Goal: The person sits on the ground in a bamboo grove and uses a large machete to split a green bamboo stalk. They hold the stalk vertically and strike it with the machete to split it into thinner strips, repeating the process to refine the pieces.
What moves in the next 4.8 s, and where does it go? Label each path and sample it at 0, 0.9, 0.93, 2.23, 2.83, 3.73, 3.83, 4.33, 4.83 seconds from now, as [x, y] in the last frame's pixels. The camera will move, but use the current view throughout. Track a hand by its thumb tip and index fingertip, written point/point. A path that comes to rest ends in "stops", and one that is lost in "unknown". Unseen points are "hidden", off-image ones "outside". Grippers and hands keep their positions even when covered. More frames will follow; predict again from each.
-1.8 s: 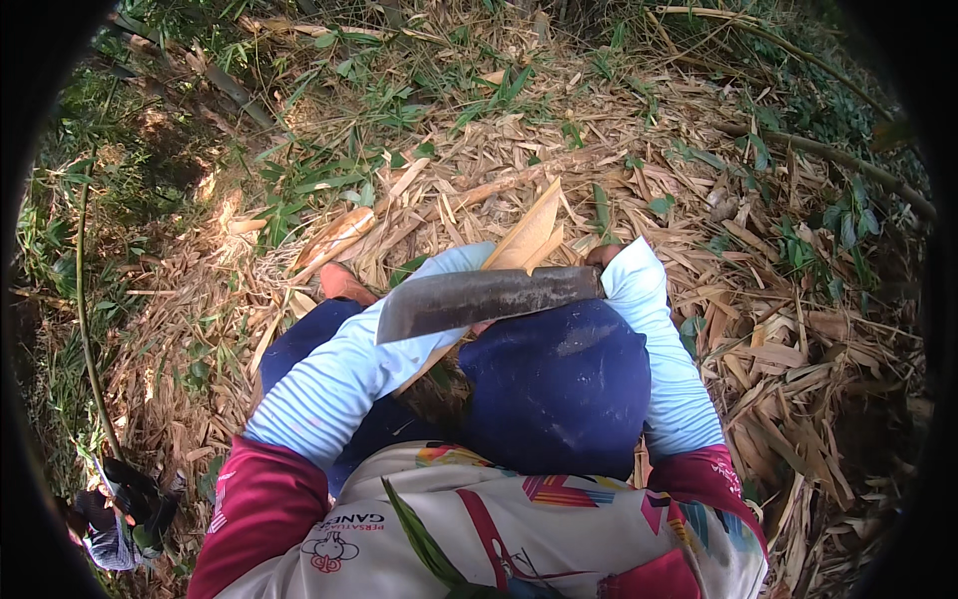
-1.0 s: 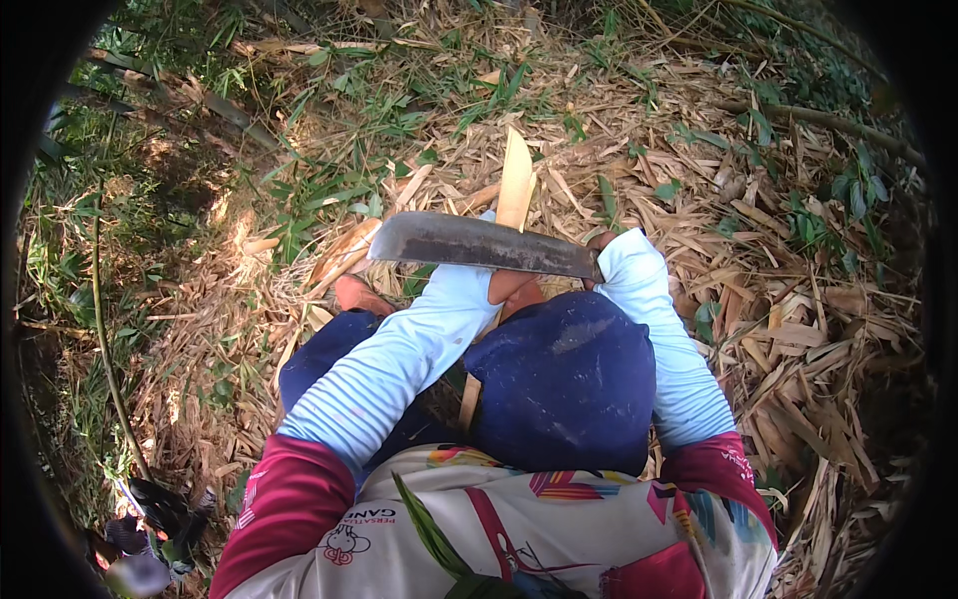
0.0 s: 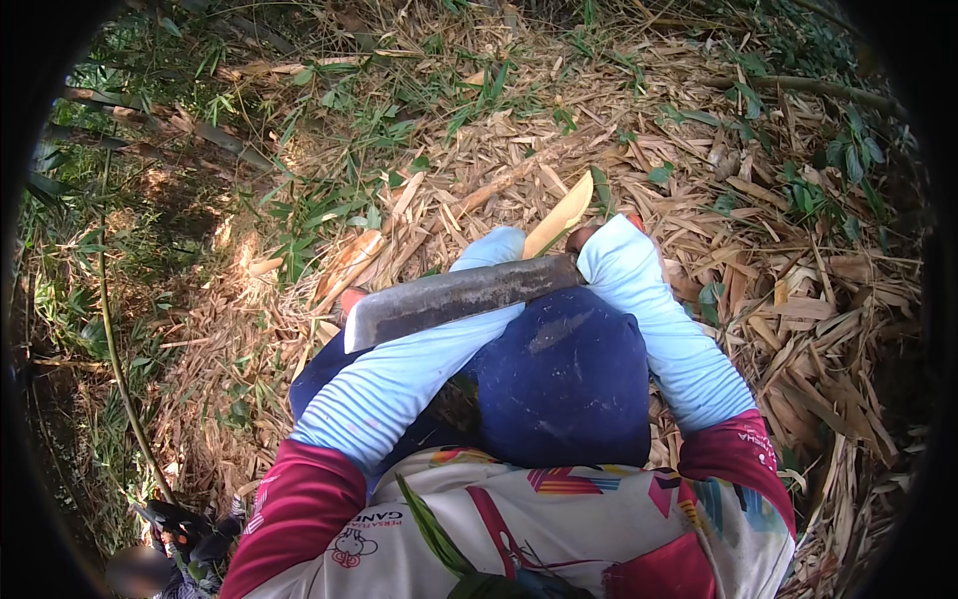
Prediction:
large steel machete: [476, 292] [495, 264] [497, 262] [616, 198] [605, 193] [607, 192] [609, 190] [603, 186] [549, 46]
split green bamboo strip: [506, 279] [477, 278] [477, 276] [350, 240] [334, 244] [338, 241] [344, 242] [360, 238] [289, 251]
left hand: [538, 256]/[534, 260] [519, 267]/[499, 269] [521, 268]/[499, 267] [273, 170]/[330, 129] [235, 174]/[294, 121] [246, 172]/[304, 127] [259, 166]/[315, 133] [339, 164]/[344, 145] [168, 144]/[194, 129]
right hand: [575, 261]/[579, 251] [595, 274]/[601, 258] [596, 274]/[602, 257] [601, 266]/[616, 261] [601, 266]/[614, 259] [598, 267]/[610, 262] [599, 267]/[611, 262] [597, 266]/[609, 260] [552, 180]/[575, 177]

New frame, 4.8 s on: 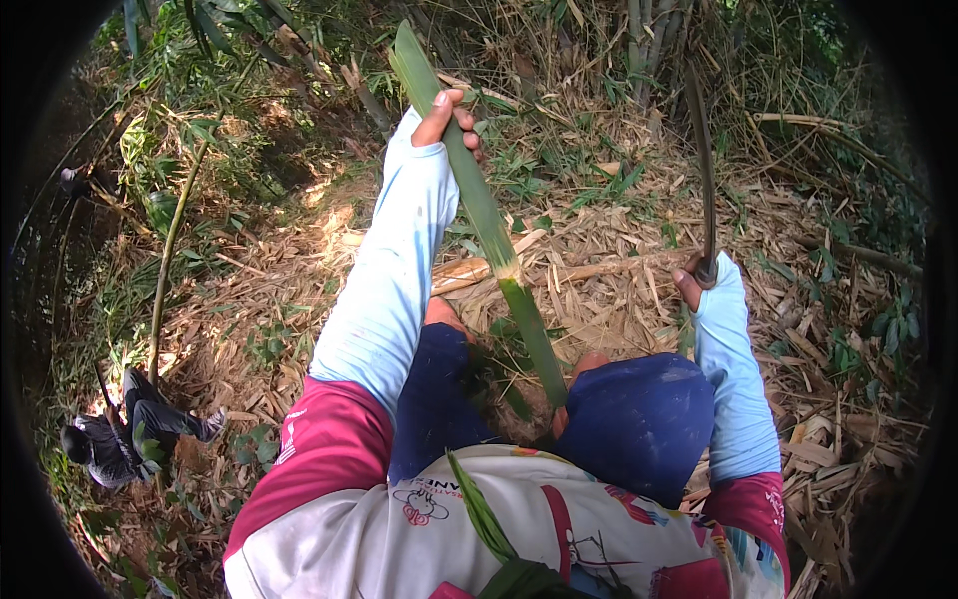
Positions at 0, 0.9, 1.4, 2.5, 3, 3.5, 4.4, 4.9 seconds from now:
large steel machete: [707, 180] [517, 205] [565, 202] [579, 138] [422, 340] stops
split green bamboo strip: [489, 232] [382, 294] [421, 270] [437, 296] [510, 308] [538, 300] [531, 310] [539, 307]
left hand: [443, 94]/[458, 97] [218, 163]/[278, 130] [434, 296]/[389, 194] [442, 381]/[463, 338] [485, 409]/[499, 367] [492, 420]/[489, 387] [490, 430]/[493, 387] [493, 435]/[490, 383]
right hand: [675, 274]/[689, 278] [483, 399]/[513, 367] [497, 373]/[527, 349] [574, 305]/[600, 295] [573, 349]/[569, 325] [584, 342]/[575, 324] [576, 352]/[571, 333] [579, 349]/[580, 336]

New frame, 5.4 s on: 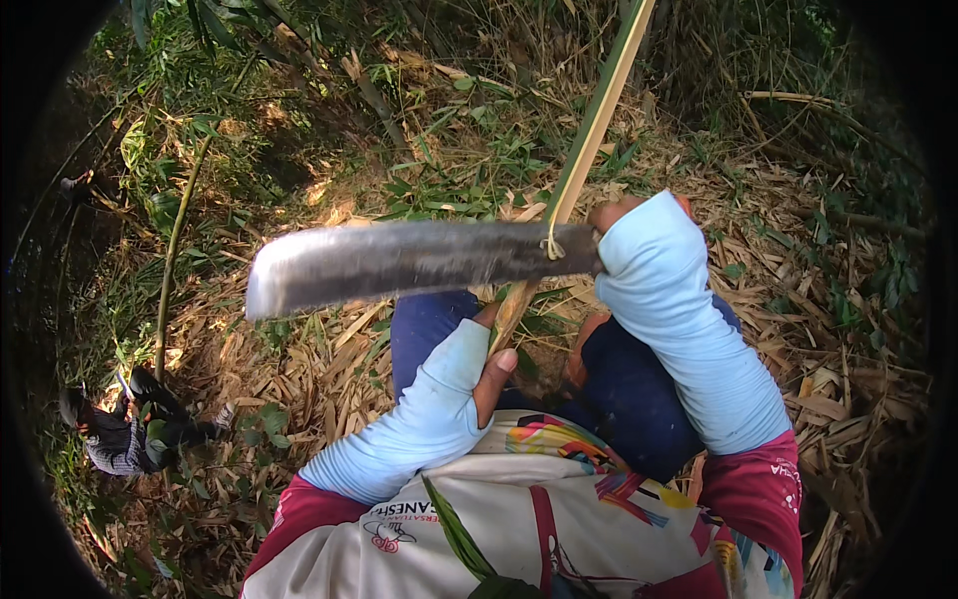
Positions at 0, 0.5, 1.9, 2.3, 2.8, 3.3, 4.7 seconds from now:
large steel machete: [442, 256] [488, 136] [548, 88] [434, 287] [448, 282] [497, 169] [524, 145]
split green bamboo strip: [554, 219] [564, 229] [574, 219] [525, 229] [537, 228] [555, 237] [569, 230]
left hand: [509, 355]/[504, 303] [509, 363]/[508, 309] [510, 337]/[517, 342] [485, 327]/[505, 310] [492, 330]/[509, 322] [502, 350]/[508, 356] [502, 359]/[505, 366]
right hand: [601, 249]/[598, 234] [644, 209]/[644, 174] [649, 209]/[663, 193] [577, 266]/[573, 258] [585, 248]/[580, 238] [641, 218]/[646, 191] [660, 226]/[659, 195]

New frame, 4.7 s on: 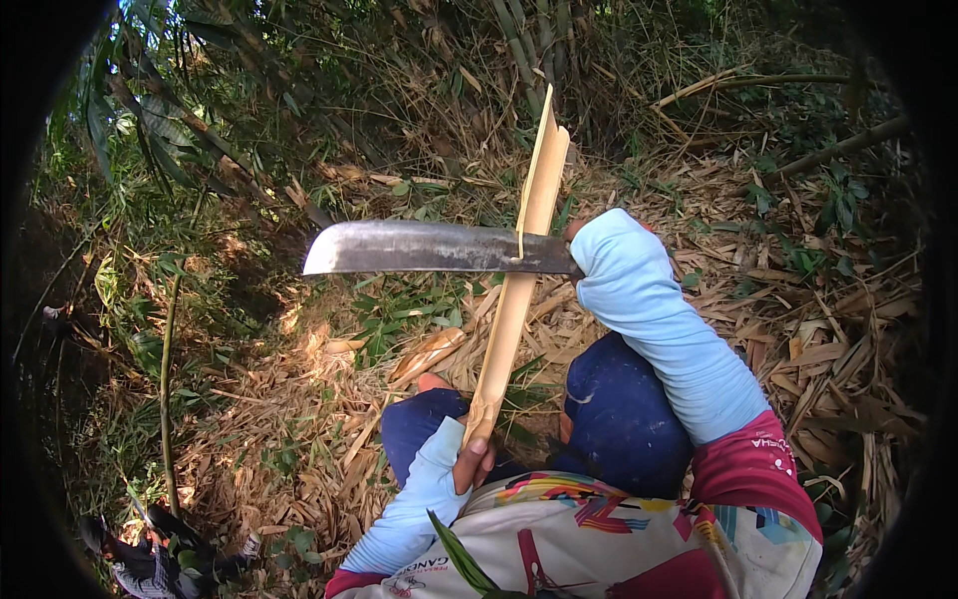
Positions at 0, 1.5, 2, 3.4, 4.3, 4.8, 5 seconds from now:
large steel machete: [457, 249] [419, 177] [367, 411] [383, 306] [400, 275] [414, 205] [432, 149]
split green bamboo strip: [512, 311] [420, 334] [408, 341] [445, 330] [463, 315] [463, 312] [475, 305]
left hand: [485, 436]/[493, 440] [429, 412]/[441, 393] [434, 409]/[438, 408] [464, 423]/[458, 402] [471, 433]/[467, 411] [471, 439]/[470, 422] [478, 439]/[474, 420]
right hand: [591, 279]/[584, 251] [528, 257]/[535, 233] [477, 360]/[470, 351] [514, 297]/[495, 282] [542, 271]/[531, 244] [558, 223]/[548, 199] [569, 193]/[560, 166]

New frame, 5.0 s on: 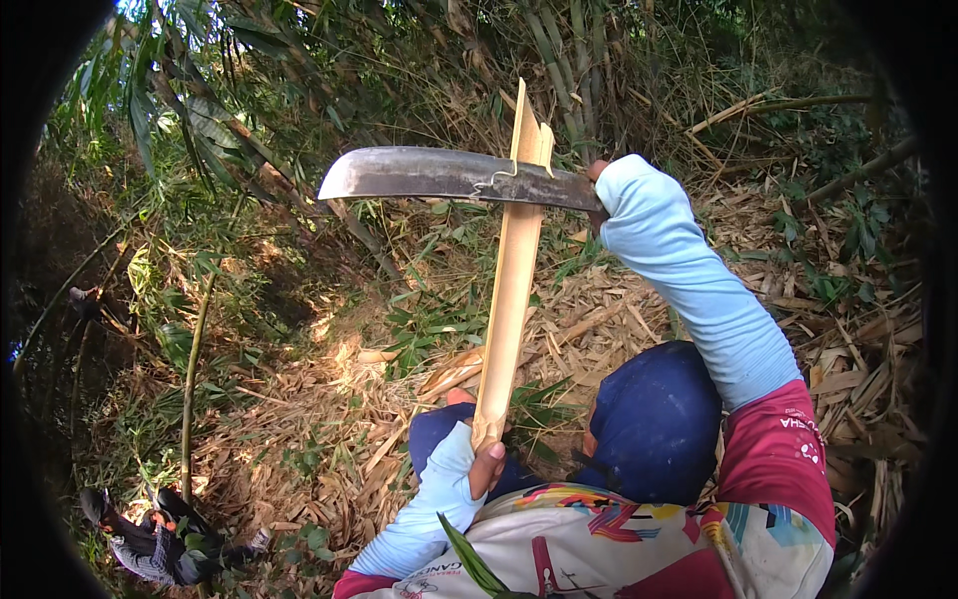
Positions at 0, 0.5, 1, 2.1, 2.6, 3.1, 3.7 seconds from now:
large steel machete: [472, 177] [480, 145] [542, 73] [419, 347] [427, 264] [463, 187] [467, 214]
split green bamboo strip: [506, 322] [506, 322] [487, 321] [467, 350] [483, 340] [504, 329] [513, 327]
left hand: [501, 445]/[498, 429] [501, 449]/[497, 428] [493, 443]/[491, 422] [483, 434]/[481, 408] [494, 442]/[484, 408] [506, 448]/[496, 423] [508, 452]/[498, 429]
right hand: [596, 221]/[588, 196] [605, 209]/[595, 186] [591, 182]/[606, 170] [538, 322]/[525, 310] [558, 289]/[547, 263] [578, 254]/[579, 234] [593, 247]/[587, 222]

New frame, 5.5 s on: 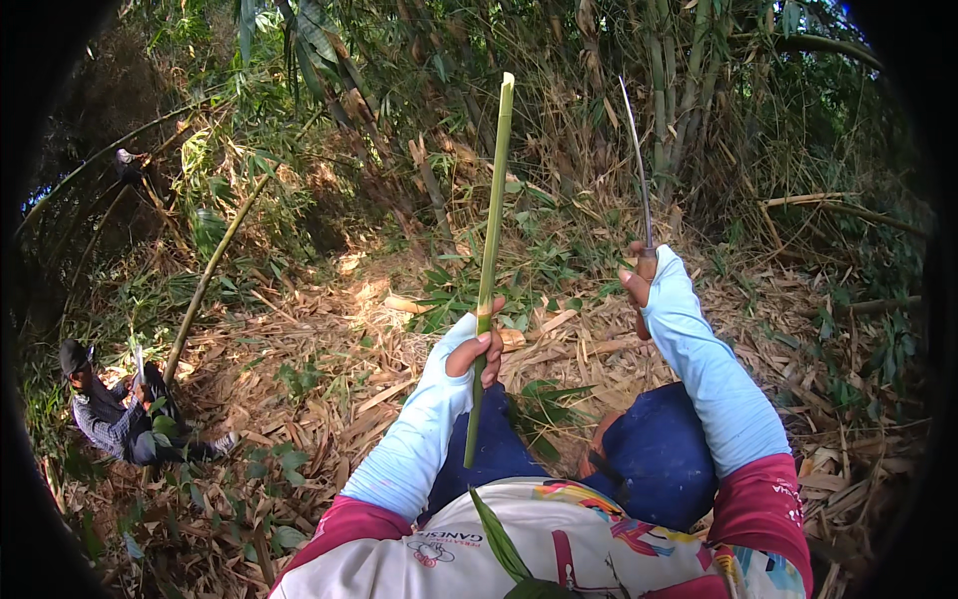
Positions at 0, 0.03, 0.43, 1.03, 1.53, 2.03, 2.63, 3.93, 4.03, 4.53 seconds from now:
large steel machete: [641, 172] [639, 164] [549, 242] [550, 244] [662, 159] [590, 205] [558, 229] [561, 224] [547, 239] [545, 244]
split green bamboo strip: [488, 273] [495, 272] [548, 317] [543, 331] [546, 329] [555, 339] [554, 335] [547, 332] stops
left hand: [487, 334]/[498, 302] [490, 333]/[501, 305] [513, 385]/[527, 369] [508, 404]/[520, 387] [503, 394]/[526, 388] [507, 410]/[526, 399] [511, 408]/[522, 393] [509, 410]/[516, 392] stops
right hand: [622, 274]/[631, 253] [625, 273]/[633, 251] [653, 285]/[645, 267] [653, 281]/[657, 264] [667, 264]/[679, 251] [671, 290]/[667, 277] [650, 303]/[648, 282] [650, 296]/[649, 277] stops

